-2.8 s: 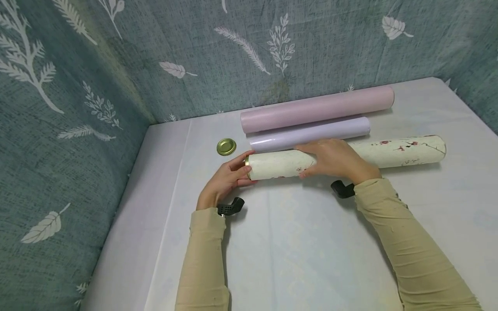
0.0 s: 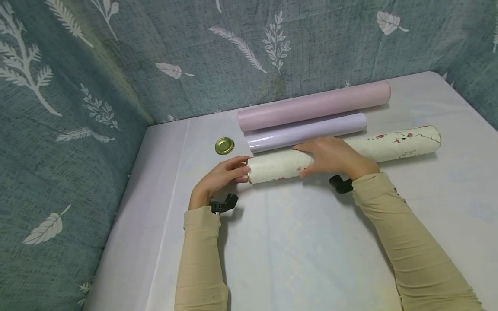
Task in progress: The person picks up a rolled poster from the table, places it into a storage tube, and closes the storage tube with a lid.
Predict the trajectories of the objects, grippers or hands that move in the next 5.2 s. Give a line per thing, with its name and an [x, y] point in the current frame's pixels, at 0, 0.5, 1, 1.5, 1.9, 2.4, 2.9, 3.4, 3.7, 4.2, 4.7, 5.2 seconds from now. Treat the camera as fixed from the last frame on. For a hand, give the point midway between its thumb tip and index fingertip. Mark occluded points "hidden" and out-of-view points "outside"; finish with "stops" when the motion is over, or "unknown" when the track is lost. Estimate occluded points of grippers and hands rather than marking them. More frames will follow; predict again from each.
pink storage tube: [315, 106] [315, 106] [315, 106] [315, 106] [315, 106] [316, 110] [318, 112] [328, 109] [339, 106] [359, 112] [369, 115] [369, 116]
rolled lavender poster: [307, 132] [307, 132] [307, 132] [307, 132] [307, 132] [304, 138] [293, 141] [285, 141] [280, 141] [273, 142] [269, 143] [265, 143]
left hand: [244, 164] [244, 160] [243, 147] [245, 147] [247, 149] [246, 151] [234, 148] [224, 146] [221, 145] [210, 147] stops
right hand: [290, 162] [289, 161] [295, 142] [298, 113] [292, 103] [290, 115] [290, 118] [304, 113] [318, 109] [335, 115] [342, 117] [341, 117]

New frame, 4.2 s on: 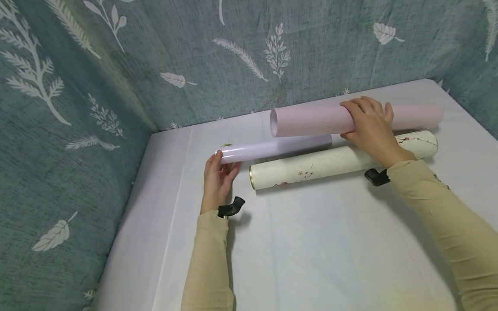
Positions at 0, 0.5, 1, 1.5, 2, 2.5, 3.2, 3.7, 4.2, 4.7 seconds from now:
pink storage tube: [358, 118] [368, 121] [368, 122] [366, 122] [366, 122] [367, 122] [367, 122] hidden hidden hidden
rolled lavender poster: [275, 148] [271, 149] [267, 149] [265, 150] [261, 151] [258, 153] [253, 154] [243, 152] [235, 153] [232, 153]
left hand: [214, 153] [213, 151] [212, 152] [212, 152] [213, 151] [220, 154] [219, 152] [212, 154] [208, 154] [203, 154]

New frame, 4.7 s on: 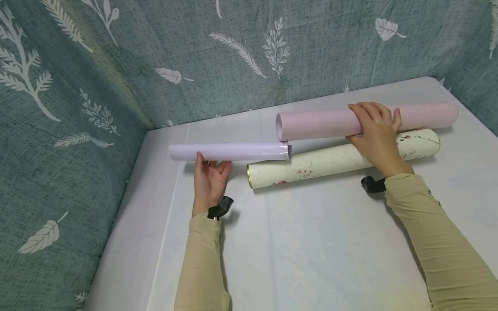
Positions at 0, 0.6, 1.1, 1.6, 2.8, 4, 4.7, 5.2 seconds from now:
rolled lavender poster: [230, 152] [221, 149] [221, 146] [224, 145] [224, 139] [237, 136] [245, 134] [251, 132]
left hand: [200, 152] [196, 154] [198, 152] [203, 151] [190, 143] [182, 145] [193, 143] [199, 141]

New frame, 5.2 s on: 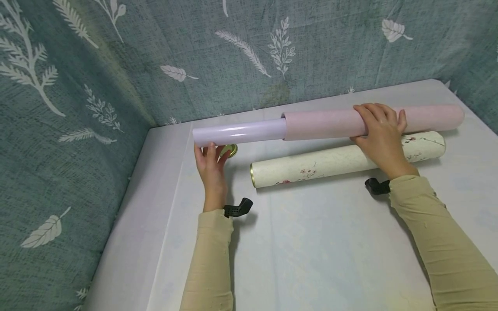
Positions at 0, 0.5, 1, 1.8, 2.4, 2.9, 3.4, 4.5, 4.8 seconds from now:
rolled lavender poster: [256, 131] [264, 130] [265, 130] [270, 129] [275, 129] [277, 129] [280, 129] stops
left hand: [203, 139] [204, 138] [207, 143] [213, 143] [218, 143] [221, 143] [225, 143] [235, 143] [237, 144]

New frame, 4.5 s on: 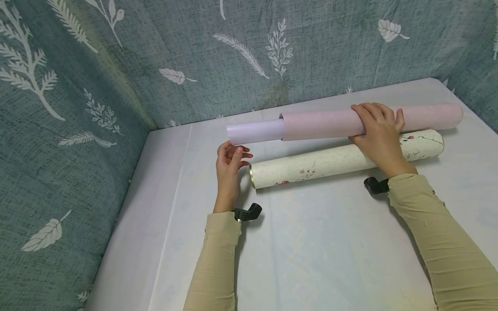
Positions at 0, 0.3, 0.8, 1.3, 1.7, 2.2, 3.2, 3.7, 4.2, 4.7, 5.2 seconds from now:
left hand: [234, 145] [236, 145] [239, 145] [243, 146] [245, 146] [247, 146] [252, 148] [255, 147] [255, 148] [258, 149] [263, 149]

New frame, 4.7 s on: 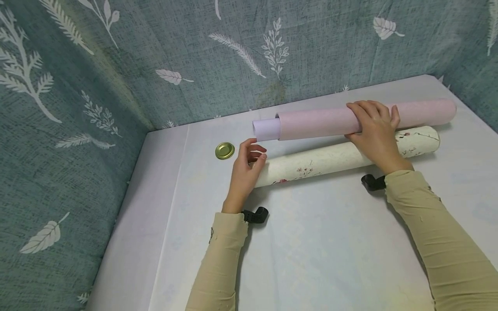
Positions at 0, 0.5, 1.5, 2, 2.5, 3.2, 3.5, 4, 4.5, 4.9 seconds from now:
left hand: [255, 148] [260, 148] [268, 149] [269, 150] [271, 150] [271, 149] [255, 146] [230, 148] [225, 157] [229, 161]

